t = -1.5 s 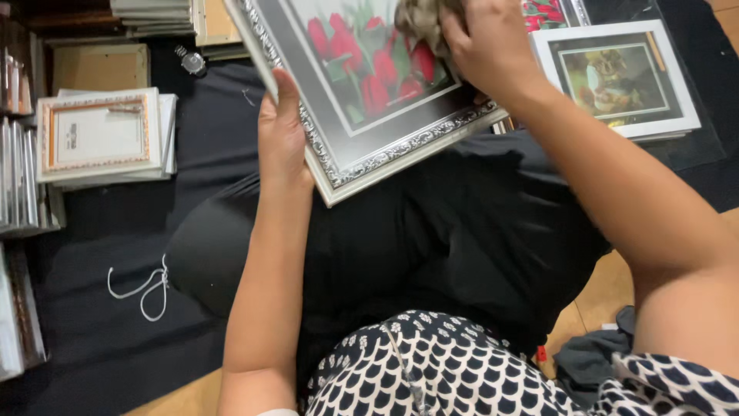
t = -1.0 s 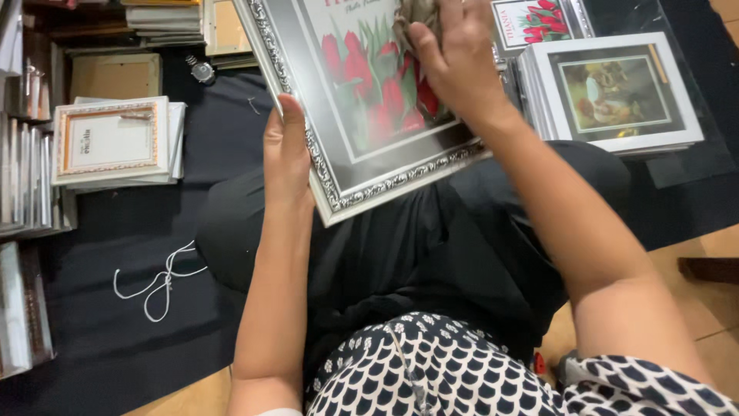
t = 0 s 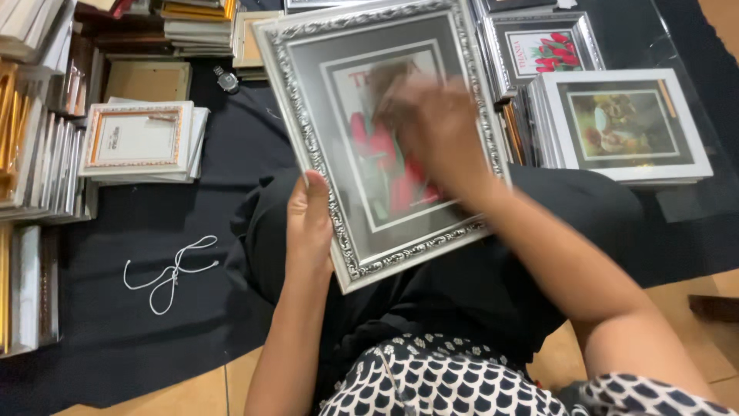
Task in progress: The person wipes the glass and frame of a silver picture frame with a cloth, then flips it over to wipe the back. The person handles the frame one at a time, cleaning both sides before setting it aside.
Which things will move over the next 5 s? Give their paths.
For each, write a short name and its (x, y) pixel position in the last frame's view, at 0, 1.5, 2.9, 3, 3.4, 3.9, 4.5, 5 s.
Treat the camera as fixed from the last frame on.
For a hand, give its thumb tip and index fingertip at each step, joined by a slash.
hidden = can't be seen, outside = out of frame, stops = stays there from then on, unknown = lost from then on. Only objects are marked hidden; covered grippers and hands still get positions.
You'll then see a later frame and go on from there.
silver picture frame with tulip print: (387, 139) (371, 76) (360, 75) stops
brownish wiping cloth: (395, 88) (365, 20) (400, 53) (399, 54) (414, 37) stops
purple spray bottle with blue nozzle: hidden (446, 37) (446, 37) (446, 37) (446, 37) (428, 79) (414, 141) (457, 44)
left hand: (304, 170)/(329, 166) (304, 95)/(323, 101) (335, 127)/(314, 113) (340, 129)/(316, 112) (345, 130)/(317, 113) (344, 129)/(316, 112) (333, 124)/(316, 119) (334, 125)/(316, 118)
right hand: (389, 130)/(386, 105) (367, 108)/(364, 82) (397, 115)/(407, 102) (398, 120)/(403, 103) (425, 65)/(443, 53) (418, 13)/(431, 13) (382, 81)/(389, 94) outside

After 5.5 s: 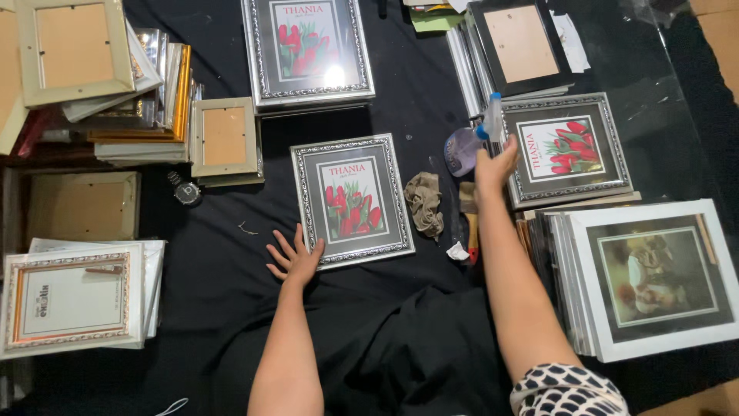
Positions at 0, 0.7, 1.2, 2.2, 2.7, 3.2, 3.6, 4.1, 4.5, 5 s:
brownish wiping cloth: (424, 203) (403, 203) (368, 207) (364, 129) (384, 131) (289, 147) (381, 139) (346, 167) (306, 181) (310, 181)
right hand: (481, 153)/(511, 135) (401, 212)/(402, 193) (378, 220)/(371, 203) (364, 148)/(361, 138) (395, 150)/(392, 137) (297, 175)/(285, 166) (380, 160)/(377, 146) (360, 188)/(348, 181) (317, 215)/(304, 195) (326, 220)/(307, 195)

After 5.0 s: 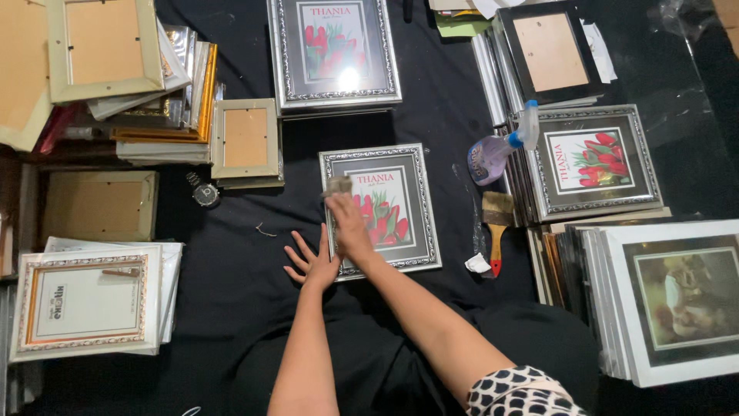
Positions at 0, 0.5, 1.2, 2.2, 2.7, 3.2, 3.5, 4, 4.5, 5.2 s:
brownish wiping cloth: (337, 187) (322, 198) (423, 172) (390, 223) (358, 238) (354, 251) (410, 243) (352, 266) (372, 262) (357, 263)
left hand: (337, 252)/(325, 226) (343, 249)/(327, 230) (344, 248)/(326, 226) (343, 250)/(324, 226) (357, 284)/(327, 233) (341, 282)/(329, 240) (343, 286)/(335, 244) (342, 287)/(334, 241) (333, 287)/(334, 243) (337, 288)/(315, 240)
right hand: (344, 226)/(327, 200) (331, 215)/(312, 209) (415, 197)/(412, 176) (389, 241)/(377, 230) (368, 262)/(349, 251) (343, 281)/(331, 262) (426, 268)/(407, 258) (356, 285)/(351, 278) (342, 282)/(337, 278) (345, 287)/(335, 278)

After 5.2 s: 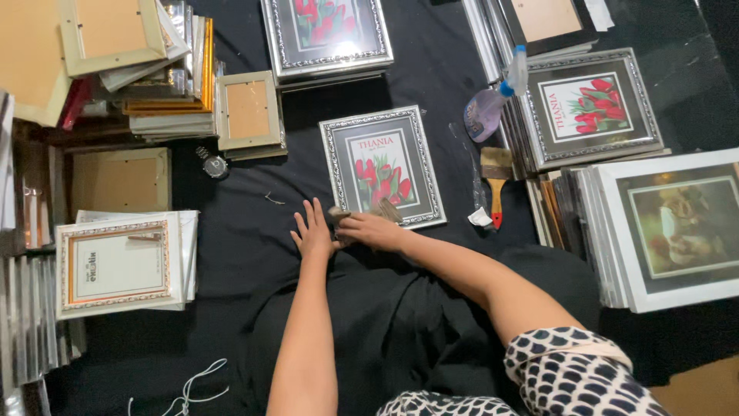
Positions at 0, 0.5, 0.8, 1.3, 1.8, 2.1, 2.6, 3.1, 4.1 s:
brownish wiping cloth: (356, 217) (354, 217) (329, 188) (340, 189) (319, 116) (378, 101) (338, 110) (376, 131) (430, 169)
left hand: (339, 244)/(315, 200) (325, 217)/(316, 193) (310, 186)/(298, 158) (351, 222)/(304, 180) (354, 217)/(329, 180) stops
right hand: (346, 240)/(336, 232) (354, 239)/(340, 231) (339, 201)/(328, 193) (338, 203)/(333, 192) (321, 118)/(314, 114) (379, 113)/(373, 106) (343, 122)/(335, 115) (374, 157)/(367, 139) (424, 185)/(424, 166)

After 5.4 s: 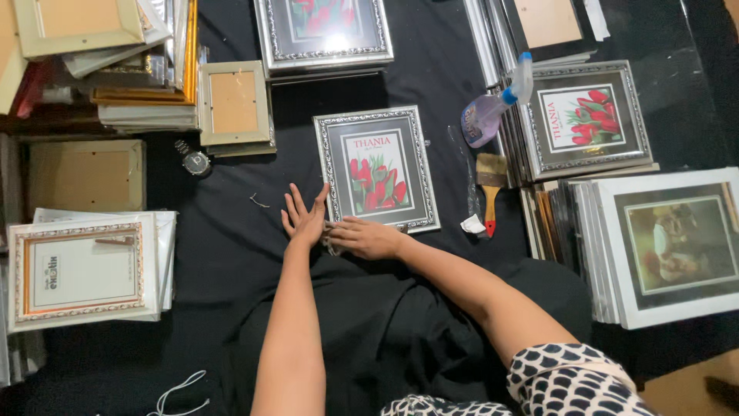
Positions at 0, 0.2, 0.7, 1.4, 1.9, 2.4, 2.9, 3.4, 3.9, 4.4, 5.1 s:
brownish wiping cloth: (334, 240) (327, 194) (315, 123) (393, 116) (397, 145) (346, 174) (339, 192) (351, 203) (430, 210) (409, 168) (393, 205)
left hand: (321, 193)/(326, 184) (321, 198)/(313, 182) (346, 218)/(331, 187) (347, 214)/(333, 188) (346, 215)/(331, 189) (345, 215)/(331, 188) (332, 205)/(329, 188) (325, 197)/(329, 187) (350, 221)/(334, 188) (379, 245)/(338, 185) (376, 240)/(339, 186)
right hand: (346, 249)/(327, 240) (332, 207)/(321, 200) (320, 140)/(311, 129) (384, 134)/(386, 115) (396, 163)/(389, 151) (349, 197)/(335, 181) (342, 216)/(329, 200) (357, 226)/(340, 214) (447, 227)/(426, 221) (408, 190)/(407, 167) (402, 205)/(384, 201)

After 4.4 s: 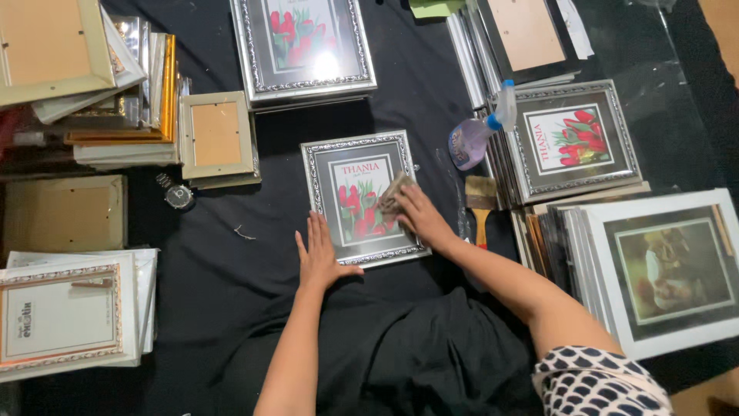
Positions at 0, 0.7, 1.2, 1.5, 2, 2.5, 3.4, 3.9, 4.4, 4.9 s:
brownish wiping cloth: (395, 194) (379, 233) (381, 125) (362, 240) (339, 173) (320, 139) (293, 144) (316, 247) (340, 261) (326, 267)
left hand: (366, 275)/(322, 215) (362, 270)/(323, 216) (358, 269)/(322, 219) (360, 270)/(316, 220) (358, 271)/(314, 218) (357, 271)/(312, 217) (358, 271)/(308, 217) (329, 278)/(300, 231) (331, 221)/(320, 202) (327, 230)/(319, 202)
right hand: (395, 216)/(393, 193) (388, 233)/(370, 230) (375, 149)/(377, 130) (375, 257)/(364, 247) (337, 197)/(333, 179) (328, 145)/(323, 133) (303, 152)/(295, 148) (328, 261)/(317, 254) (354, 269)/(343, 264) (331, 281)/(322, 278)

